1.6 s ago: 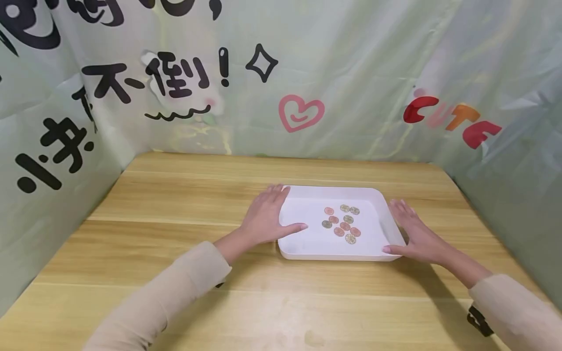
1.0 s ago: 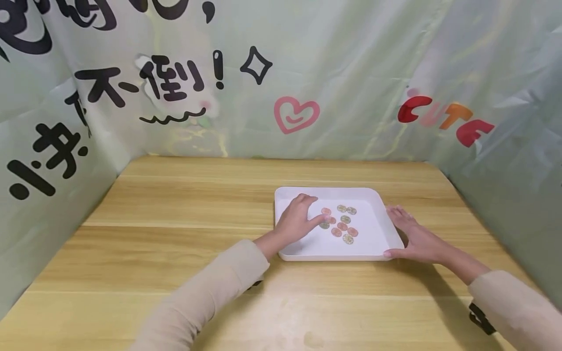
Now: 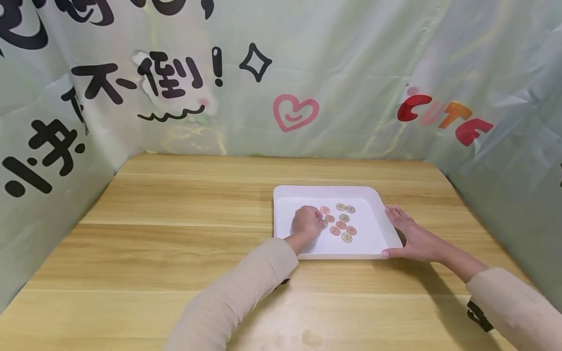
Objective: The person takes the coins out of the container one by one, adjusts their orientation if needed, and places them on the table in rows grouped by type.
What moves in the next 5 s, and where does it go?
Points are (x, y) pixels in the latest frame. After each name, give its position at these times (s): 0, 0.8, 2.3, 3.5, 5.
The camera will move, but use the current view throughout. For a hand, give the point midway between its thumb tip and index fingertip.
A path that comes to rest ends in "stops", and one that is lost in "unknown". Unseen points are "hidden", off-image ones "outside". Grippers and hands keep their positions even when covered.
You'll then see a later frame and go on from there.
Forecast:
silver coin: (323, 224) (318, 224) (276, 208) (258, 213) (258, 213)
left hand: (329, 223) (322, 225) (276, 208) (258, 216) (304, 203)

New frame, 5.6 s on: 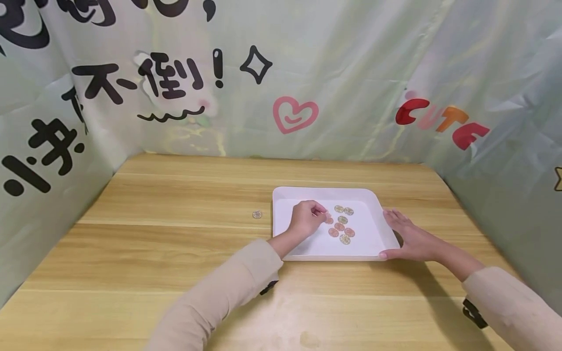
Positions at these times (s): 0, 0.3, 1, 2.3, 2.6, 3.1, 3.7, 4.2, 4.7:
copper coin: (334, 232) (334, 232) (335, 233) (328, 220) (319, 216) (290, 211) (259, 227) (258, 232) (258, 234)
left hand: (332, 216) (335, 225) (340, 231) (327, 220) (319, 216) (289, 213) (259, 230) (258, 237) (259, 236)

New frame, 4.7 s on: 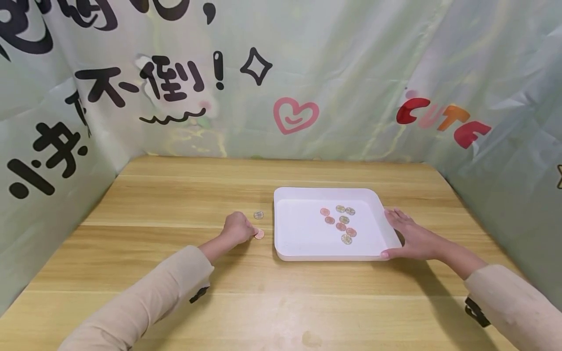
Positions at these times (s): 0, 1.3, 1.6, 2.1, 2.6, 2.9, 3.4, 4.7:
pale gold coin: (347, 239) (347, 239) (347, 239) (348, 240) (348, 238) (349, 237) (342, 235) (276, 217)
left hand: (260, 237) (337, 217) (351, 229) (354, 240) (352, 241) (350, 241) (341, 236) (276, 219)

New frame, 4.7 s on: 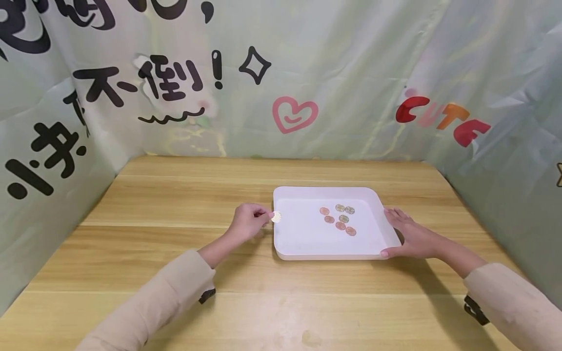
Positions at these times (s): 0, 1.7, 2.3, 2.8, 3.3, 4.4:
pale gold coin: (276, 216) (241, 214) stops
left hand: (276, 219) (239, 217) (261, 212) (290, 214) (316, 216) (348, 225)

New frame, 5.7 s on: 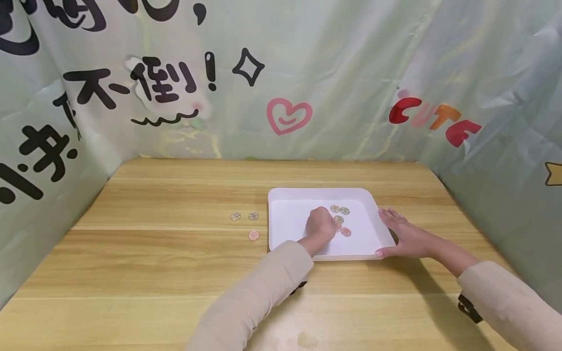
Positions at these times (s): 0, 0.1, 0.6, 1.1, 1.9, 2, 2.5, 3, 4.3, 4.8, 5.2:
copper coin: (337, 225) (338, 224) (339, 222) (319, 217) (264, 221) (260, 223) (235, 232) (234, 235) hidden (235, 236) (235, 236)
left hand: (343, 227) (343, 225) (338, 221) (320, 217) (265, 224) (259, 226) (235, 234) (234, 239) (256, 224) (296, 221) (318, 218)

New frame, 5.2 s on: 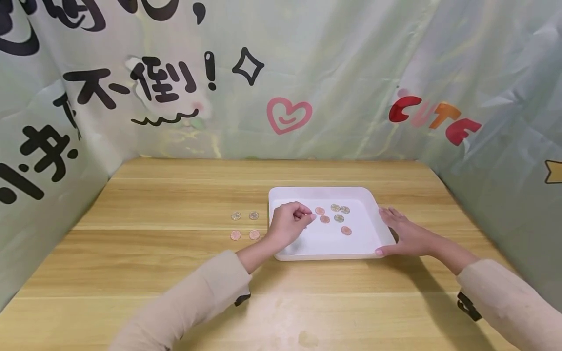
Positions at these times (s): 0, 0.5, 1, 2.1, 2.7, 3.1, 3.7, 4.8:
copper coin: (346, 231) (346, 231) (346, 231) (347, 231) (345, 230) (345, 229) (334, 221) (270, 217)
left hand: (318, 217) (337, 216) (347, 218) (351, 232) (349, 229) (349, 226) (334, 220) (272, 219)

